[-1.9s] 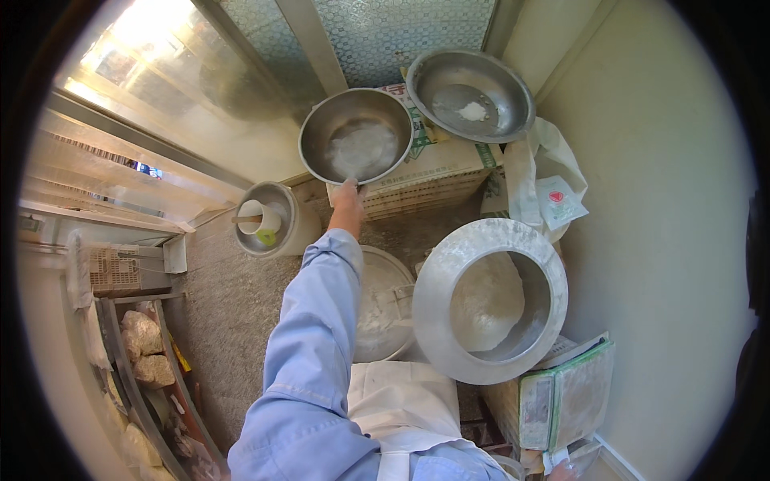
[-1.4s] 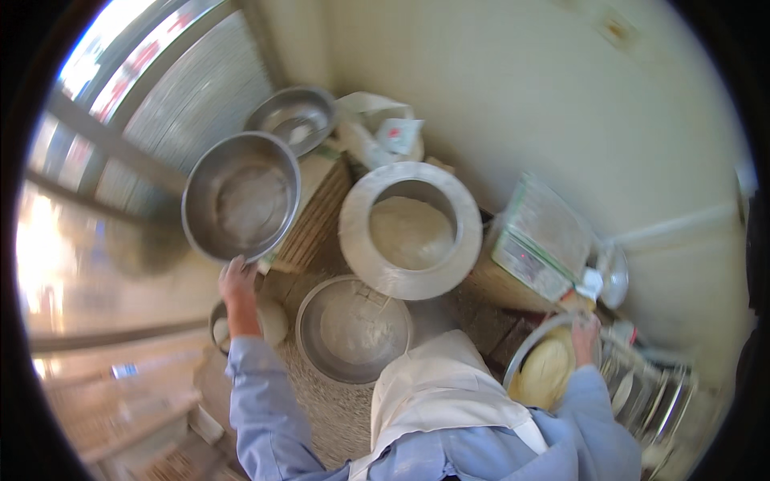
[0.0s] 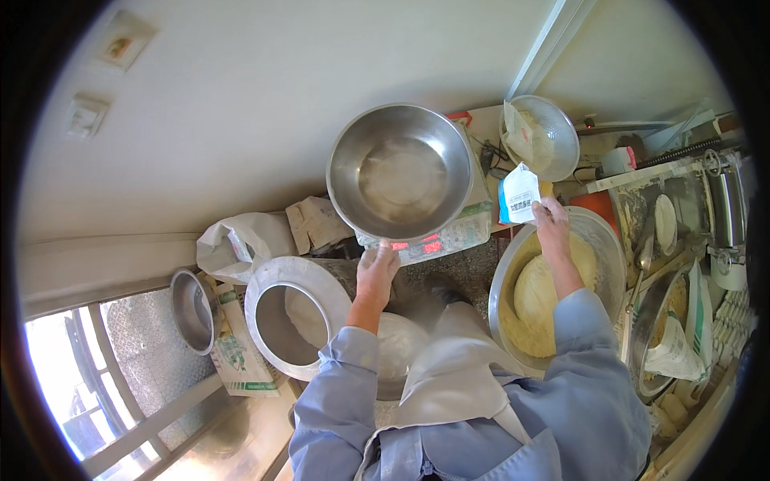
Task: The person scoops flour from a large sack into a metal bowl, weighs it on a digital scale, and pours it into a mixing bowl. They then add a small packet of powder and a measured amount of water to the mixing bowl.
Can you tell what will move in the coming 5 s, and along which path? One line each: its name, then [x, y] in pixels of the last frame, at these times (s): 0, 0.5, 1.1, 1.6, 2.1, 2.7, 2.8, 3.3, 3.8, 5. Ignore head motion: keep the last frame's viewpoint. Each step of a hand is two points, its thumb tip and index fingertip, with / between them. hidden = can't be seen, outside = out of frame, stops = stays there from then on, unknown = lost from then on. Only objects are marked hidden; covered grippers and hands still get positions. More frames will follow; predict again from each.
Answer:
blue and white powder packet: [519, 196] [418, 336] [366, 399] [394, 364] [487, 152] [477, 119] [477, 116] [477, 107] [474, 107] [492, 120]
left hand: [386, 245]/[389, 244] [438, 375]/[384, 311] [383, 417]/[358, 383] [405, 407]/[352, 372] [328, 410]/[323, 402] [373, 432]/[381, 439] [371, 431]/[380, 438] [374, 433]/[382, 440] stops
right hand: [535, 205]/[535, 209] [449, 349]/[452, 349] [403, 427]/[377, 383] [421, 384]/[401, 348] [513, 186]/[519, 160] [502, 144]/[511, 128] [501, 140]/[509, 125] [500, 130]/[508, 115] [497, 129]/[506, 113] [510, 145]/[507, 132]

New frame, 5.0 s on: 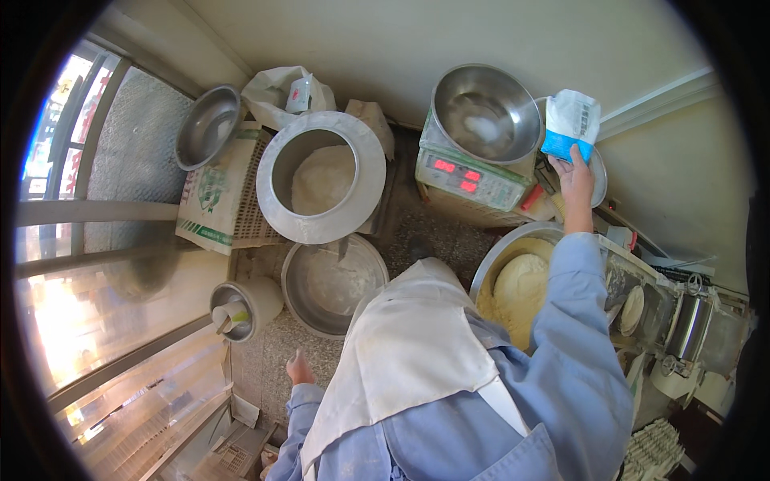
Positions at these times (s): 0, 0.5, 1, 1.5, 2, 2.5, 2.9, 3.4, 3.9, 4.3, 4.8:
blue and white powder packet: [570, 126] [591, 178] [580, 174] [579, 166] stops
left hand: [297, 348]/[302, 358] [294, 354]/[298, 364] [302, 379]/[295, 385] [316, 380]/[313, 391] [303, 382]/[303, 388] [304, 386]/[307, 391] [311, 397]/[314, 402] [275, 355]/[278, 357] [270, 329]/[273, 325] [265, 328]/[268, 329] [259, 330]/[261, 334]
right hand: [574, 147]/[572, 142] [583, 191]/[580, 184] [585, 188]/[581, 185] [589, 164]/[592, 168] [535, 182]/[537, 185] [435, 194]/[435, 183] [393, 239]/[394, 232] [431, 306]/[434, 309] [450, 362]/[449, 365] [447, 360]/[452, 364] [430, 359]/[434, 364]

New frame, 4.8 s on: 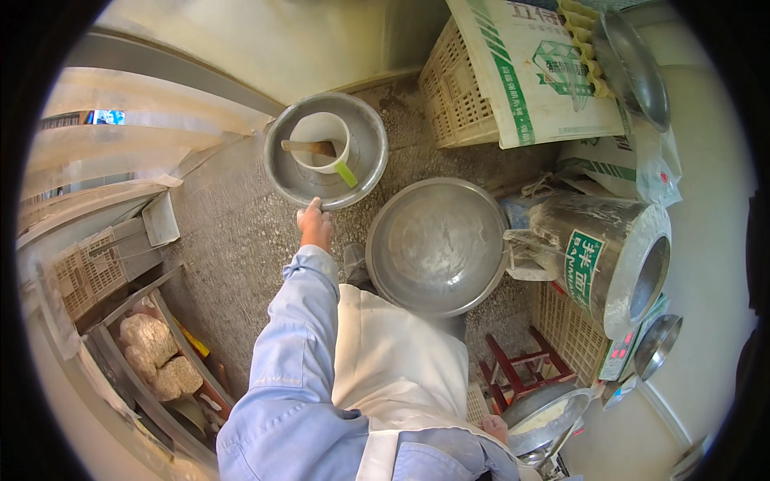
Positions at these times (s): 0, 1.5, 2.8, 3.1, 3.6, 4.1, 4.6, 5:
deep stainless steel bowl: [657, 346] [657, 346] [572, 374] [577, 402] outside outside outside [265, 460]
shallow metal basin: [326, 152] [656, 288] [663, 289] stops
white cup with green handle: [321, 143] [660, 271] [689, 335] [689, 335] [689, 335] [689, 335] [686, 332] [690, 353]
wooden-handled brush: [308, 147] [684, 299] [692, 315] [692, 315] [691, 298] [690, 287] [670, 291] [670, 291]
left hand: [318, 197]/[312, 200] [604, 287]/[606, 270] [552, 422]/[546, 390] [489, 434]/[497, 407] [408, 458]/[408, 438] [368, 462]/[355, 434] [349, 470]/[332, 448] [306, 445]/[297, 425]
right hand: [486, 420]/[482, 424] [586, 392]/[582, 384] [583, 425]/[581, 424] [641, 379]/[641, 376] [690, 259]/[688, 254] [700, 297]/[698, 289] [656, 298]/[652, 294] [673, 304]/[664, 301]

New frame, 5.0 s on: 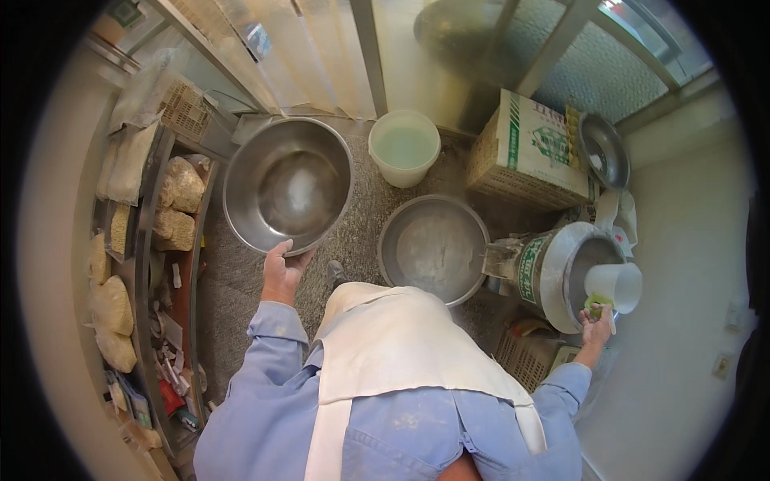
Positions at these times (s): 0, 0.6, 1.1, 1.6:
deep stainless steel bowl: [289, 186] [291, 193] [312, 178] [351, 183]
white cup with green handle: [614, 287] [522, 222] [436, 114] [401, 117]
left hand: [290, 240]/[293, 232] [266, 234]/[273, 234] [283, 204]/[287, 203] [318, 188]/[321, 187]
right hand: [608, 304]/[601, 305] [555, 270]/[545, 271] [467, 171]/[467, 179] [421, 152]/[429, 156]

